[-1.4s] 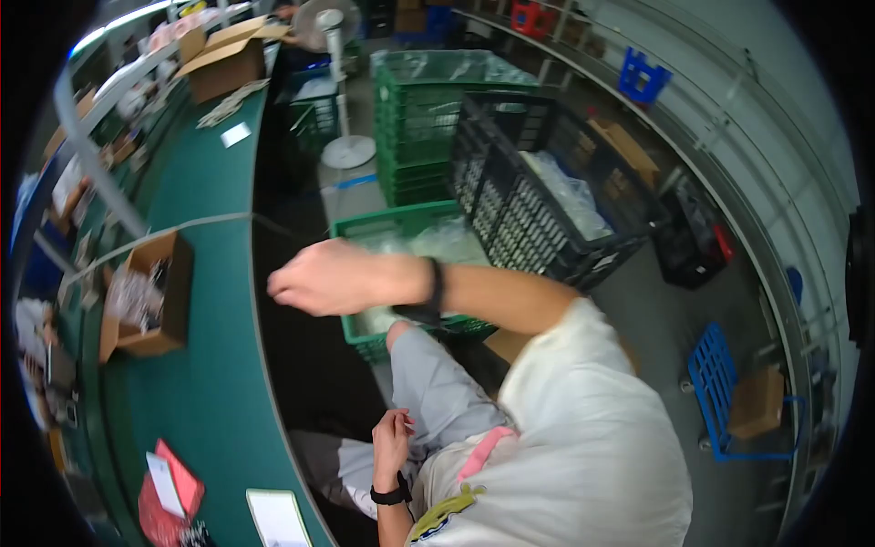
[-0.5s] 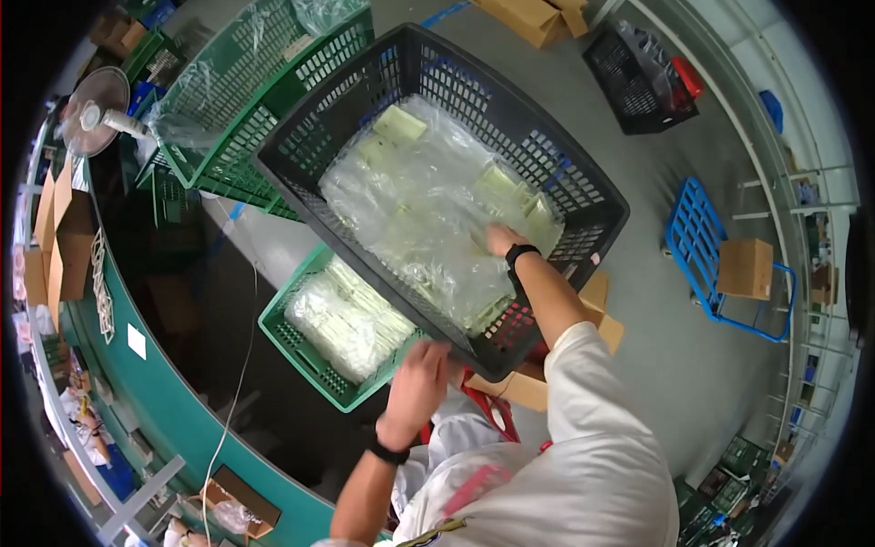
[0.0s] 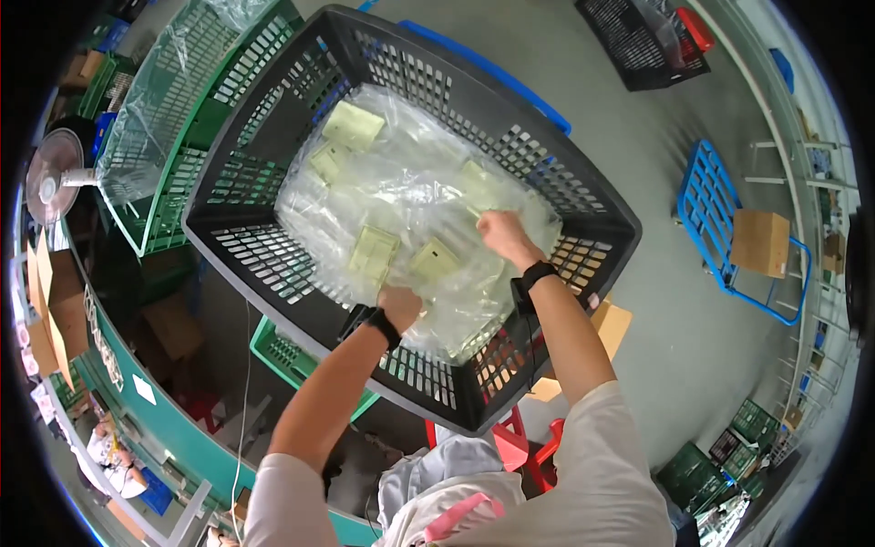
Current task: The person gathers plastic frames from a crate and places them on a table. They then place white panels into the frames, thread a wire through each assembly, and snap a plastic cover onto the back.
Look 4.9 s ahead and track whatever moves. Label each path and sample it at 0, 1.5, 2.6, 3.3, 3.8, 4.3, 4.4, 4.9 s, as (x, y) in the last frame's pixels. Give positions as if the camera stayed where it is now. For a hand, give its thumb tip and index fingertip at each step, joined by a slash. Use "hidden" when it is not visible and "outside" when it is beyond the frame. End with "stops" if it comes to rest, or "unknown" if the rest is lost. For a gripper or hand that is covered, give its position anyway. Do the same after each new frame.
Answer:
clear plastic liner bag: (410, 219) (330, 338) (330, 338) (330, 338) (406, 240) stops
stack of pale green plastic covers: (435, 260) (420, 254) (396, 238) (333, 309) (319, 405) (340, 482) (341, 482) (350, 485)
left hand: (409, 309)/(408, 309) (400, 383)/(392, 373) (389, 241)/(367, 229) (330, 313)/(349, 269) (296, 420)/(306, 376) (303, 474)/(326, 438) (304, 478)/(326, 441) (319, 478)/(333, 446)
right hand: (478, 239)/(485, 219) (421, 261)/(423, 239) (420, 241)/(407, 215) (338, 315)/(341, 226) (469, 263)/(472, 259) (506, 281)/(482, 272) (514, 289)/(495, 277) (478, 256)/(458, 235)

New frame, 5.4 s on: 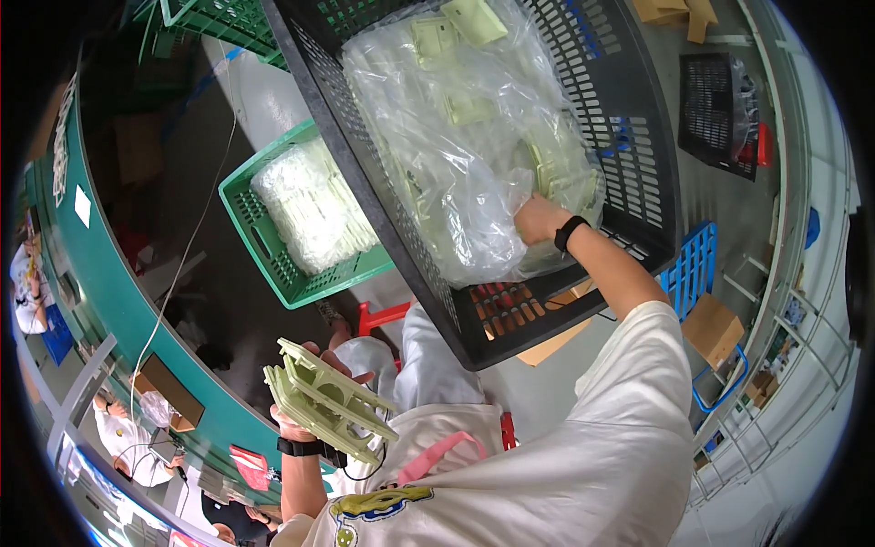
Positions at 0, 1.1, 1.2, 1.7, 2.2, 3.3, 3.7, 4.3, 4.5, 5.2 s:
clear plastic liner bag: (462, 153) (484, 175) (484, 175) (484, 175) (484, 175) hidden hidden hidden hidden hidden
stack of pale green plastic covers: (328, 401) (334, 407) (334, 409) (326, 399) (266, 455) (241, 439) stops
stack of pale green plastic covers: hidden (591, 138) (603, 137) (704, 155) (276, 452) (225, 403) (221, 398) (217, 426) stops
pale green plastic back cover: hidden hidden hidden hidden hidden (237, 432) (255, 489) (338, 502) (333, 495) (341, 484)
left hand: (276, 375)/(310, 343) (298, 412)/(310, 361) (301, 413)/(313, 361) (304, 407)/(308, 369) (264, 459)/(253, 435) (236, 438)/(239, 437) (258, 498)/(257, 490) (343, 511)/(339, 507) (342, 504)/(338, 500) (342, 484)/(335, 485)
right hand: (524, 240)/(518, 227) (592, 148)/(595, 124) (614, 149)/(614, 126) (720, 181)/(706, 126) (282, 470)/(264, 411) (217, 409)/(218, 392) (210, 399)/(208, 381) (255, 487)/(247, 479) (339, 491)/(317, 497) (341, 476)/(334, 491)

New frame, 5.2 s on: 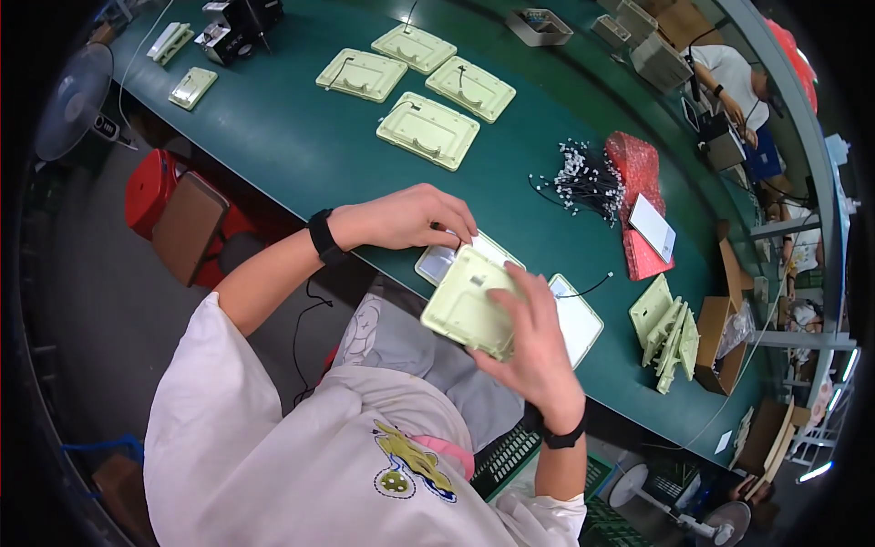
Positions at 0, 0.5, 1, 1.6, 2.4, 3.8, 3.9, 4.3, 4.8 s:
pale green plastic back cover: (476, 302) (476, 256) (462, 264) (458, 263) (463, 261) (461, 259) (464, 260) stops
left hand: (454, 240)/(474, 236) (460, 239)/(476, 234) (412, 246)/(444, 209) (413, 272)/(458, 229) (417, 273)/(462, 230) (414, 269)/(456, 226) (416, 267)/(455, 222) (421, 261)/(456, 218) (423, 263)/(461, 217)
right hand: (484, 342)/(499, 286) (477, 308)/(489, 238) (462, 308)/(470, 248) (465, 304)/(469, 242) (467, 306)/(470, 243) (468, 301)/(482, 241) (477, 303)/(487, 242) (490, 305)/(494, 247) (487, 306)/(492, 249)

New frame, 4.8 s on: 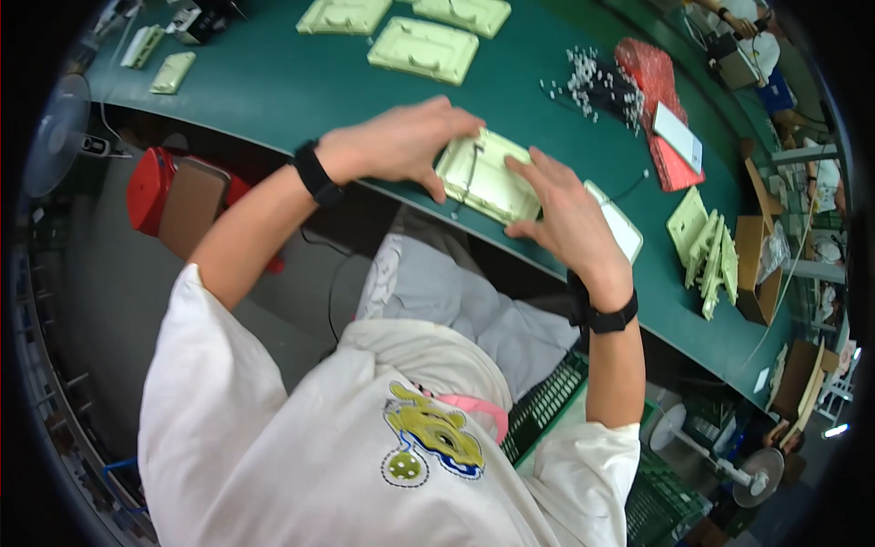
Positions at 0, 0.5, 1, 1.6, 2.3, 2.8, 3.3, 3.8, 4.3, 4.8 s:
pale green plastic back cover: (491, 175) (466, 166) (446, 165) (445, 168) (312, 98) (312, 52) stops
pale green plastic back cover: hidden hidden hidden hidden hidden (727, 260) (762, 244) (649, 228) (618, 240) (625, 248)
left hand: (440, 186)/(476, 132) (421, 189)/(456, 135) (419, 157)/(430, 145) (413, 157)/(416, 150) (284, 135)/(321, 73) (251, 91)/(295, 28) (603, 202)/(608, 190) (592, 202)/(603, 207) (571, 203)/(591, 175) (549, 243)/(597, 213)
right hand: (517, 225)/(514, 161) (495, 222)/(490, 151) (476, 218)/(467, 149) (474, 220)/(463, 149) (415, 238)/(419, 160) (704, 268)/(716, 267) (747, 280)/(744, 273) (664, 251)/(652, 237) (638, 250)/(628, 241) (606, 288)/(631, 239)

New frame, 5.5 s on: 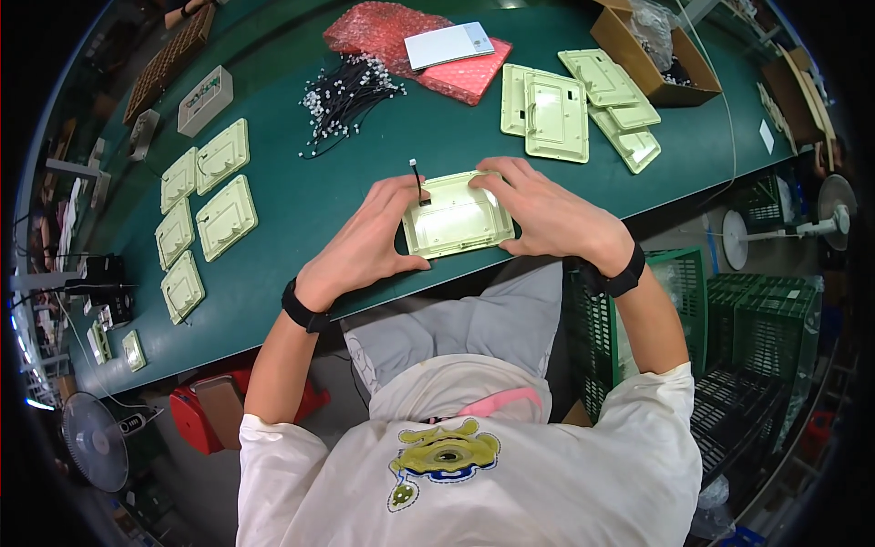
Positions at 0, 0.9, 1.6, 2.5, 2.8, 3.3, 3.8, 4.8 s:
pale green plastic back cover: (458, 215) (457, 221) (200, 352) (175, 331) stops
stack of white panels: (448, 45) (448, 45) (448, 45) (448, 45) (448, 45) (448, 45) (457, 52) (421, 54)
left hand: (423, 263)/(427, 199) (445, 256)/(448, 196) (223, 370)/(207, 330) (180, 396)/(146, 342) (304, 350)/(297, 323) (389, 179)/(380, 174) (454, 78)/(454, 30) (436, 67)/(423, 31)
right hand: (509, 236)/(479, 185) (520, 239)/(481, 185) (252, 340)/(218, 312) (362, 283)/(352, 254) (431, 273)/(424, 250) (510, 132)/(510, 99) (514, 55)/(526, 42) (510, 123)/(539, 96)

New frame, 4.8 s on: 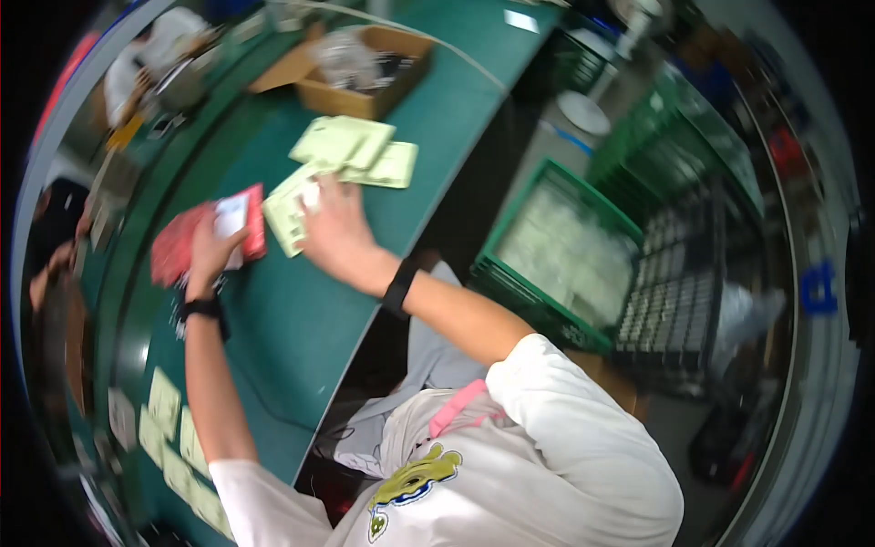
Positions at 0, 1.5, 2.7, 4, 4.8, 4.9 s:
bunch of pale green plastic frames: hidden hidden (533, 283) (545, 230) (543, 229) (538, 237)
left hand: (245, 227)/(221, 205) (477, 388)/(475, 388) (527, 280)/(530, 271) (538, 230)/(534, 232) (544, 243)/(544, 242) (542, 254)/(540, 251)
right hand: (309, 236)/(310, 201) (562, 318)/(573, 320) (544, 273)/(535, 279) (543, 280)/(542, 281) (537, 282)/(542, 279) (535, 283)/(541, 277)

